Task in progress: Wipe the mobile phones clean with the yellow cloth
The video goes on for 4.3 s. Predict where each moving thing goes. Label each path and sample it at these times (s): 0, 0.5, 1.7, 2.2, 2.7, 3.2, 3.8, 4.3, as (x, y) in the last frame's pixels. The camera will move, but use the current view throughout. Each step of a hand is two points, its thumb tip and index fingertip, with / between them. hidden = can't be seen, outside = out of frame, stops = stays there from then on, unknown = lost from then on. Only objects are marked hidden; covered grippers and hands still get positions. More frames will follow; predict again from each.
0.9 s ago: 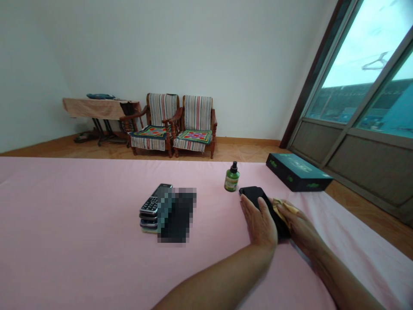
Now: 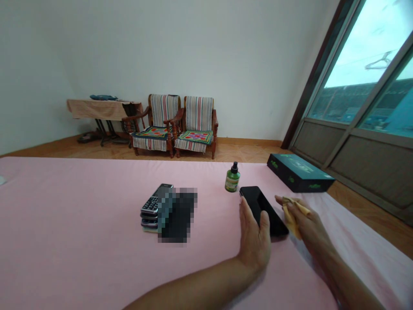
yellow cloth: (292, 217) (248, 219) (226, 224) (225, 224) (212, 215) (208, 260) (205, 217) (205, 255)
black smartphone with matte back: (179, 216) (179, 216) (188, 216) (206, 250) stops
left hand: (263, 213)/(243, 199) (179, 267)/(181, 230) (200, 240)/(205, 229) (201, 302)/(208, 271) (192, 294)/(202, 288) (197, 295)/(203, 293) (197, 292)/(205, 291) (189, 300)/(198, 282)
right hand: (285, 201)/(279, 198) (235, 216)/(234, 220) (220, 210)/(221, 212) (218, 211)/(217, 213) (211, 214)/(204, 214) (212, 264)/(194, 259) (210, 219)/(194, 215) (214, 260)/(189, 251)

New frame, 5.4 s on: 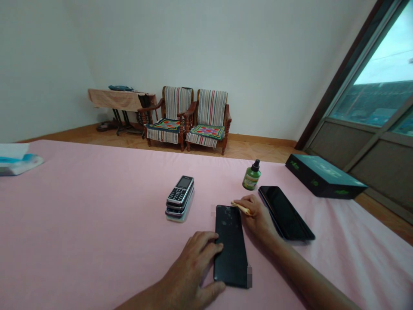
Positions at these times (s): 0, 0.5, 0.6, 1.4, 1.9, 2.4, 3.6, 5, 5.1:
yellow cloth: (241, 208) (248, 239) (251, 254) (233, 209) (241, 264) (243, 216) (224, 216) (248, 243) (250, 251)
right hand: (240, 209)/(231, 207) (246, 238)/(233, 235) (249, 253)/(235, 249) (234, 210)/(223, 207) (245, 266)/(223, 255) (245, 220)/(231, 210) (232, 216)/(216, 216) (255, 251)/(238, 246) (257, 260)/(238, 253)

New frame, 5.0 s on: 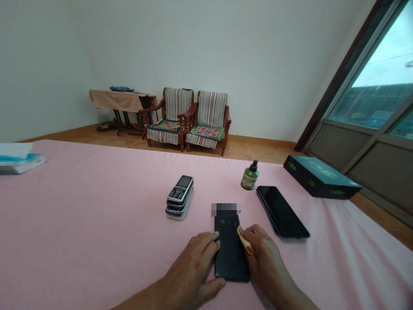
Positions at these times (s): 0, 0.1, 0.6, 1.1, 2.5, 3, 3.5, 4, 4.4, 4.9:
yellow cloth: (245, 240) (246, 248) (254, 279) (231, 213) (225, 271) (234, 298) (234, 299) (274, 284) (236, 221) (226, 213)
left hand: (218, 284)/(224, 247) (218, 283)/(224, 246) (219, 284)/(224, 246) (216, 282)/(226, 248) (213, 282)/(221, 227) (218, 299)/(223, 240) (218, 296)/(224, 242) (219, 297)/(223, 242) (214, 291)/(222, 245) (215, 292)/(222, 254)
right hand: (251, 248)/(236, 243) (253, 256)/(236, 250) (254, 289)/(238, 268) (235, 216)/(223, 216) (228, 269)/(210, 269) (231, 300)/(221, 294) (228, 301)/(224, 295) (264, 277)/(258, 285) (235, 219)/(227, 220) (229, 214)/(216, 210)

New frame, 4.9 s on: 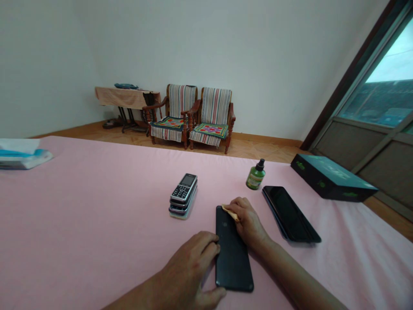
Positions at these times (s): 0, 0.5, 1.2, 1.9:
right hand: (234, 214)/(221, 210) (236, 220)/(220, 214) stops

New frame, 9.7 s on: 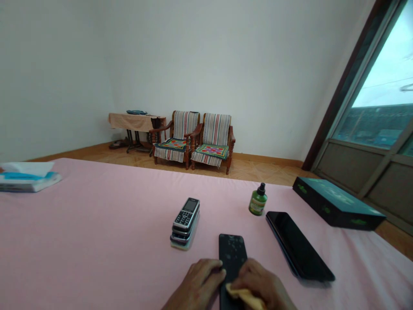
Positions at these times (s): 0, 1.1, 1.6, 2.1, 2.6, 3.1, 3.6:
yellow cloth: (245, 297) (251, 269) (244, 259) (239, 250) (235, 242) (240, 286) (229, 237)
left hand: (222, 301)/(229, 276) (220, 288)/(229, 275) (224, 304)/(230, 276) (224, 308)/(229, 276) (221, 295)/(226, 286) outside/(230, 286) (224, 299)/(228, 288)
right hand: (236, 291)/(231, 281) (249, 274)/(232, 266) unknown

